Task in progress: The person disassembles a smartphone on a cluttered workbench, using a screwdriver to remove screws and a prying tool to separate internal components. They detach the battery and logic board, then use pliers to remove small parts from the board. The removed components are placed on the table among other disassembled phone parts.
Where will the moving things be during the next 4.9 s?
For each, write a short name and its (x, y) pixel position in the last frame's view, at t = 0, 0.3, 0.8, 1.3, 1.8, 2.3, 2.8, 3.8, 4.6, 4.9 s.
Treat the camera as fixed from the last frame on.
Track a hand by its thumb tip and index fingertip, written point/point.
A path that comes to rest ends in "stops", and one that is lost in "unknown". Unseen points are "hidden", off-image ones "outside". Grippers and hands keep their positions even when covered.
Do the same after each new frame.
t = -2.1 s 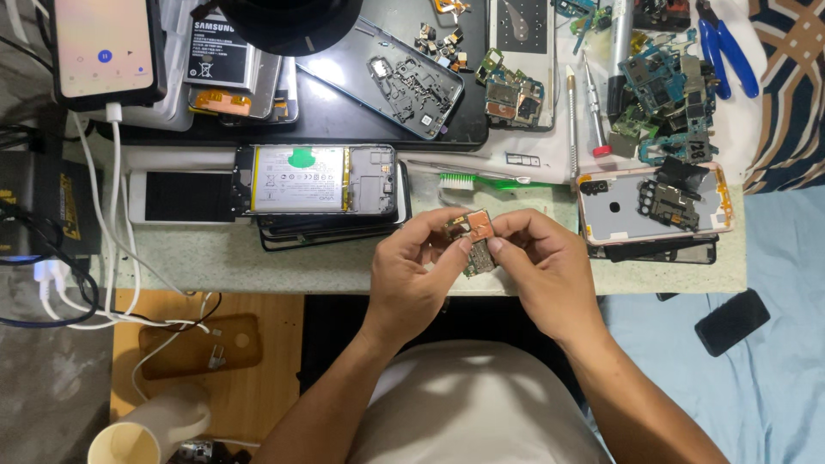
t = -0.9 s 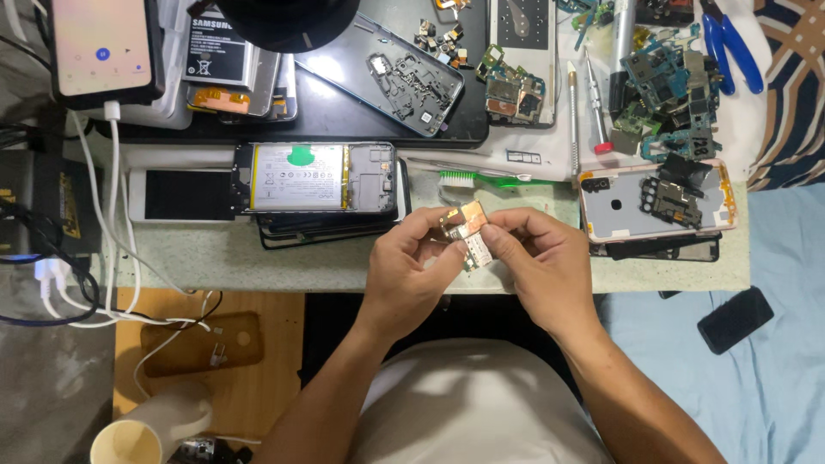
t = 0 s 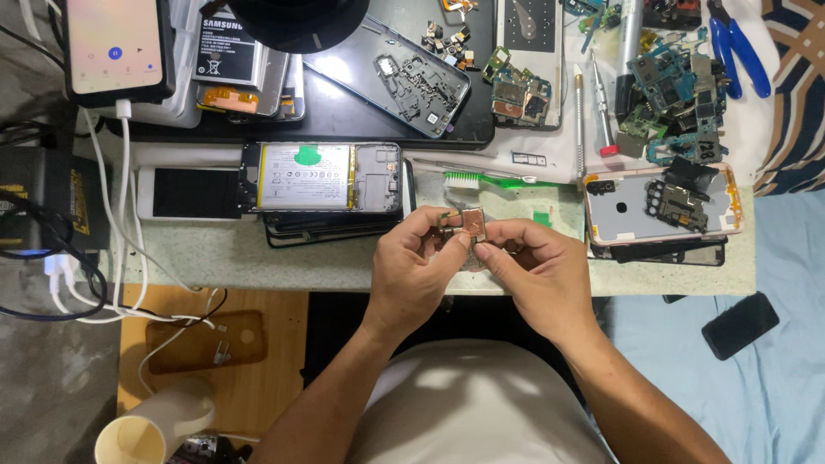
small phone logic board with copper shielding: (465, 232) (466, 236) (471, 241) (473, 244) (470, 244) (475, 252) (469, 252) (466, 234) (462, 241) (460, 241)
blue-handled cutting pliers: (732, 46) (732, 46) (732, 46) (732, 46) (732, 46) (732, 46) (732, 46) (772, 8) (520, 272) (509, 277)
left hand: (465, 236)/(472, 225) (472, 236)/(471, 226) (466, 240)/(475, 225) (470, 246)/(475, 234) (471, 240)/(469, 232) (466, 232)/(475, 229) (454, 242)/(458, 237) (462, 246)/(454, 199) (465, 256)/(453, 206) (464, 256)/(452, 207)
right hand: (483, 252)/(480, 233) (482, 251)/(477, 236) (487, 253)/(482, 237) (488, 257)/(483, 240) (493, 252)/(484, 238) (492, 245)/(487, 243) (589, 209)/(590, 197) (744, 38)/(754, 39) (524, 310)/(524, 307) (511, 319)/(524, 300)

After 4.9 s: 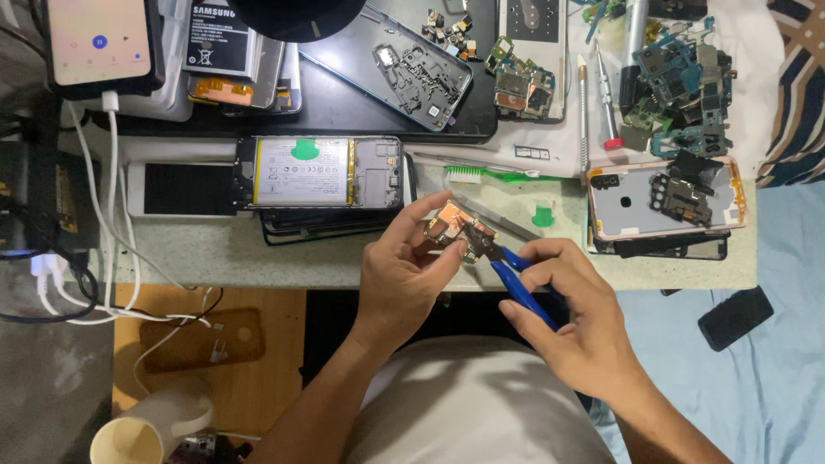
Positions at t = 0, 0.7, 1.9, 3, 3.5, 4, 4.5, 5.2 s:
blue-handled cutting pliers: (511, 268) (518, 261) (514, 259) (516, 257) (516, 252) (511, 255) (515, 261) (509, 264)
left hand: (462, 245)/(450, 194) (462, 245)/(450, 194) (465, 245)/(450, 196) (463, 245)/(449, 199) (469, 249)/(456, 204) (465, 246)/(451, 202) (462, 245)/(454, 200) (459, 235)/(464, 210)
right hand: (509, 310)/(523, 290) (512, 298)/(527, 264) (514, 295)/(529, 242) (507, 294)/(534, 278) (511, 293)/(530, 268) (512, 287)/(523, 226) (511, 284)/(521, 230) (501, 284)/(516, 232)

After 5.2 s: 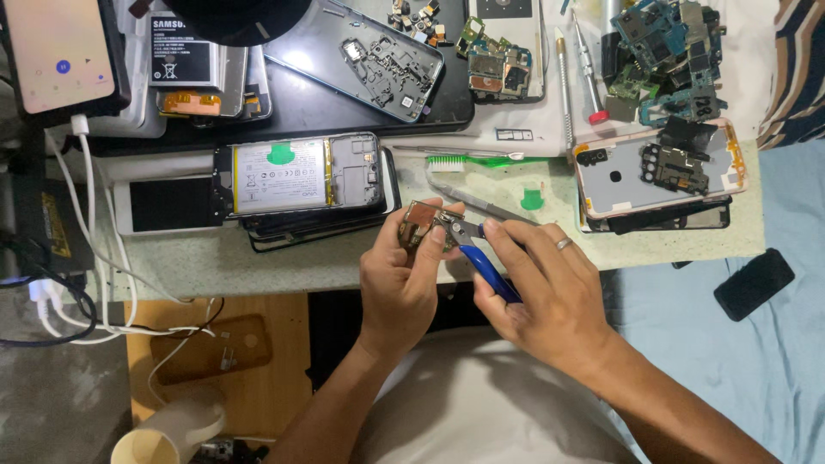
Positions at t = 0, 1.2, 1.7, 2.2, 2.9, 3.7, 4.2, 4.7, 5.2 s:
small phone logic board with copper shielding: (428, 227) (426, 222) (430, 221) (432, 220) (452, 228) (450, 232) (452, 227) stops
blue-handled cutting pliers: (482, 254) (484, 254) (485, 257) (488, 256) (539, 245) (538, 256) (529, 259) (524, 258) (516, 253)
left hand: (438, 228)/(442, 202) (437, 226)/(443, 196) (441, 226)/(447, 197) (444, 225)/(455, 203) (454, 238)/(452, 199) (440, 229)/(453, 192) (454, 241)/(445, 180) (460, 251)/(450, 181) (468, 253)/(449, 178)
right hand: (485, 274)/(491, 220) (483, 271)/(493, 222) (484, 271)/(497, 227) (484, 270)/(500, 228) (529, 267)/(560, 259) (537, 284)/(558, 261) (532, 283)/(548, 261) (529, 286)/(543, 261) (530, 283)/(534, 257)

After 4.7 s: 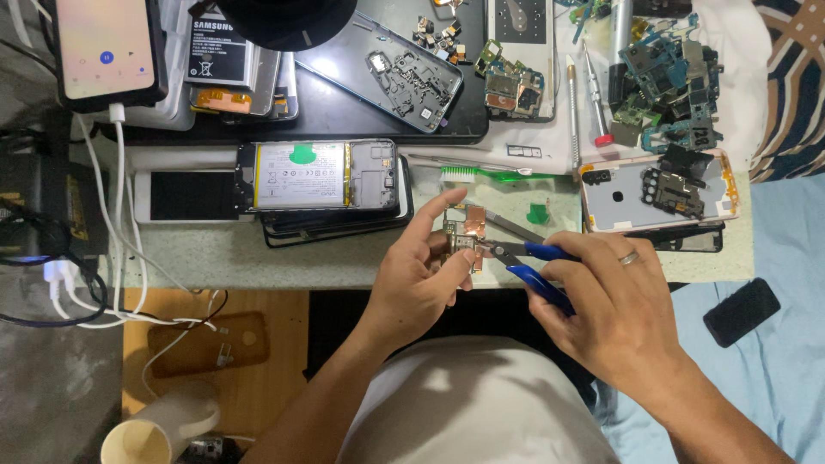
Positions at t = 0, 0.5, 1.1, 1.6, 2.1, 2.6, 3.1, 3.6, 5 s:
left hand: (470, 255)/(462, 190) (477, 257)/(462, 187) (489, 261)/(465, 185) (481, 258)/(463, 188) (465, 248)/(460, 200) (462, 253)/(460, 196) (475, 256)/(465, 190) (471, 256)/(468, 192) (472, 243)/(483, 218)
right hand: (534, 291)/(549, 267) (534, 290)/(541, 263) (534, 290)/(539, 256) (532, 283)/(534, 238) (535, 286)/(543, 235) (542, 285)/(542, 237) (549, 284)/(540, 240) stops

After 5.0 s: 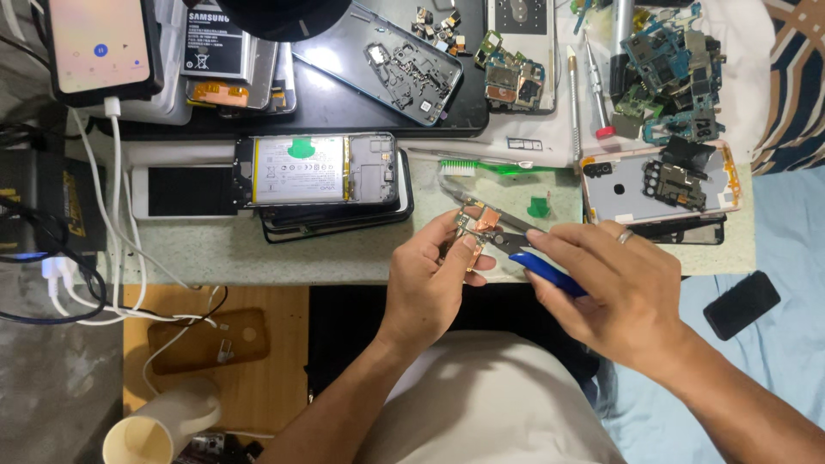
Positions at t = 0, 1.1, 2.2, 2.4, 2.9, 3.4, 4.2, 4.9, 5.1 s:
blue-handled cutting pliers: (532, 255) (538, 249) (519, 246) (518, 246) (516, 245) (515, 250) (526, 251) (540, 243) (545, 242)
left hand: (473, 237)/(484, 212) (476, 234)/(470, 191) (472, 241)/(459, 187) (472, 240)/(457, 187) (473, 242)/(457, 188) (463, 233)/(464, 191) (460, 223)/(484, 205) (465, 227)/(492, 214) (465, 228)/(494, 215)
right hand: (536, 271)/(538, 233) (548, 282)/(574, 268) (529, 279)/(528, 235) (528, 279)/(527, 234) (526, 276)/(525, 231) (523, 277)/(524, 234) (528, 268)/(535, 228) stops

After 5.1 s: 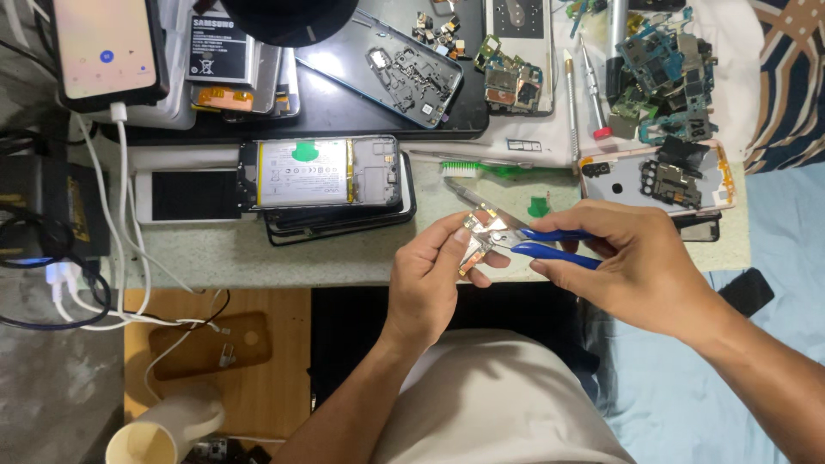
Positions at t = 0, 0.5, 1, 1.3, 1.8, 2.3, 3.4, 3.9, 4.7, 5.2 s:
small phone logic board with copper shielding: (480, 237) (480, 239) (478, 236) (472, 226) (476, 222) (475, 223) (473, 220) (480, 232) (483, 238) (488, 238)
blue-handled cutting pliers: (540, 244) (544, 243) (542, 236) (550, 244) (530, 249) (523, 245) (520, 236) (537, 233) (541, 228) (545, 226)
left hand: (461, 231)/(489, 218) (462, 235)/(490, 220) (462, 232)/(486, 211) (453, 225)/(465, 190) (471, 235)/(463, 187) (474, 239)/(460, 189) (464, 228)/(476, 202) (468, 240)/(485, 217) (471, 245)/(490, 228) (473, 246)/(491, 225)
right hand: (543, 267)/(536, 230) (550, 267)/(540, 230) (557, 268)/(580, 228) (562, 279)/(586, 249) (536, 280)/(547, 228) (527, 273)/(536, 225) (524, 257)/(527, 213) (535, 258)/(524, 210) (543, 249)/(520, 223) (541, 249)/(523, 222)

